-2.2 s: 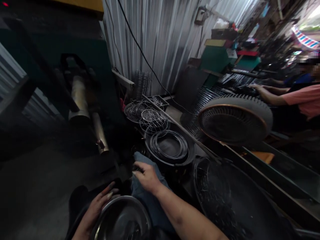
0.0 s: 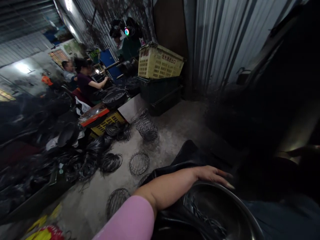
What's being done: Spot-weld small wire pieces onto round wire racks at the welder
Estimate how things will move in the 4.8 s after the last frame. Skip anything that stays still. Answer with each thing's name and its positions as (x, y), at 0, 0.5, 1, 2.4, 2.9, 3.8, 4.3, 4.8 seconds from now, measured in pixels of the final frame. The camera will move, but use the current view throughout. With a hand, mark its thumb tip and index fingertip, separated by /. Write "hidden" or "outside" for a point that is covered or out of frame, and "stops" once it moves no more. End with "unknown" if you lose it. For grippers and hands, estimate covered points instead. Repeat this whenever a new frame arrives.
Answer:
round wire rack: hidden hidden outside (273, 161) (282, 137) stops
steel bowl of wire pieces: (218, 215) (218, 215) (218, 215) (218, 215) (218, 215) (218, 215) (223, 199) (222, 206)
left hand: (233, 190)/(234, 179) (236, 188)/(237, 176) (253, 190)/(246, 172) (236, 147)/(232, 144) (245, 127)/(234, 129) (246, 135)/(231, 129) (244, 135)/(230, 126) (245, 136)/(230, 129)

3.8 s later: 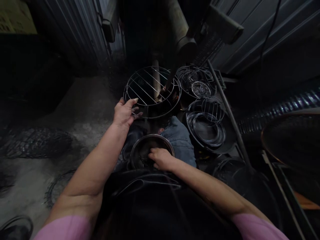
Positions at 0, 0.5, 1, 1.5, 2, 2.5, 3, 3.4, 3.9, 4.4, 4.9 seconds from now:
round wire rack: (153, 91) (152, 92) (152, 92) (152, 91) (150, 91) (153, 91) (152, 91) (154, 88) (151, 83) stops
small bent wire pieces: hidden hidden hidden hidden hidden hidden (166, 137) (182, 124) (162, 103) (162, 97) (159, 99)
left hand: (138, 99)/(129, 99) (137, 100)/(127, 96) (138, 101)/(128, 100) (138, 101)/(128, 97) (137, 101)/(128, 98) (139, 101)/(130, 101) (138, 101)/(129, 100) (141, 95)/(132, 93) (140, 90)/(130, 86) (138, 86)/(129, 85) (138, 87)/(128, 84)
right hand: (154, 162)/(151, 159) (156, 145)/(152, 140) (155, 139)/(150, 135) (153, 148)/(152, 147) (151, 151)/(149, 149) (150, 149)/(149, 147) (164, 136)/(163, 134) (181, 124)/(179, 123) (162, 105)/(158, 104) (162, 100)/(159, 99) (158, 104)/(156, 103)

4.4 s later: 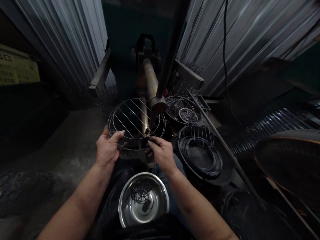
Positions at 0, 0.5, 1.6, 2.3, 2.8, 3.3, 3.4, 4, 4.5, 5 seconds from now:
round wire rack: (137, 123) (136, 124) (139, 121) (142, 121) (143, 122) (142, 123) stops
small bent wire pieces: (149, 138) (147, 139) (149, 134) (151, 132) (167, 148) (159, 152) (156, 150) (146, 140) (146, 142) (148, 140)
left hand: (125, 131)/(117, 129) (125, 132)/(117, 128) (127, 126)/(121, 123) unknown
right hand: (148, 142)/(146, 140) (146, 144)/(144, 142) (150, 136)/(148, 135) (151, 133)/(148, 134) (163, 149)/(167, 148) (158, 153)/(162, 156) (156, 151)/(158, 154) (147, 143)/(144, 142) (146, 145)/(146, 145) (150, 144)/(150, 142)

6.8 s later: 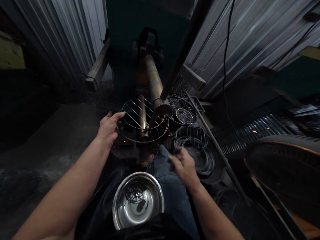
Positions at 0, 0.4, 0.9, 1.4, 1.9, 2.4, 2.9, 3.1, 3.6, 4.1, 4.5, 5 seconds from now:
small bent wire pieces: (173, 153) (174, 185) (173, 173) (145, 138) (148, 136) (149, 133) (148, 132) (149, 132) hidden hidden hidden hidden
right hand: (167, 157)/(169, 154) (175, 191)/(174, 183) (171, 175)/(170, 173) (145, 142)/(144, 140) (149, 139)/(148, 139) (150, 136)/(147, 136) (150, 134)/(147, 135) (151, 134)/(149, 134) (139, 177)/(135, 175) (141, 199)/(135, 203) (152, 145)/(147, 148) (149, 137)/(148, 137)

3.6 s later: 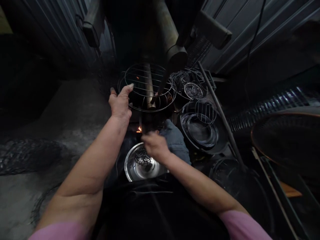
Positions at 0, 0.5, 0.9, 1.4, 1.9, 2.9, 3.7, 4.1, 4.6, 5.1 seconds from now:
round wire rack: (147, 87) (146, 87) (145, 88) (146, 82) (146, 85) (148, 88) (147, 90) (137, 93) stops
small bent wire piece: hidden hidden (155, 107) (154, 102) (153, 99) hidden hidden hidden hidden hidden
left hand: (131, 85)/(116, 85) (130, 84)/(119, 82) (133, 91)/(121, 93) (134, 88)/(123, 89) (134, 85)/(123, 88) (135, 86)/(123, 87) (127, 82)/(120, 82) (124, 94)/(112, 93) (120, 91)/(109, 90) (116, 92)/(113, 95)
right hand: (146, 143)/(142, 141) (147, 160)/(142, 163) (158, 112)/(153, 115) (155, 103)/(154, 105) (155, 99)/(153, 101) (174, 106)/(173, 104) (160, 125)/(157, 121) (147, 162)/(145, 160) (148, 156)/(149, 156) (151, 157)/(148, 155)

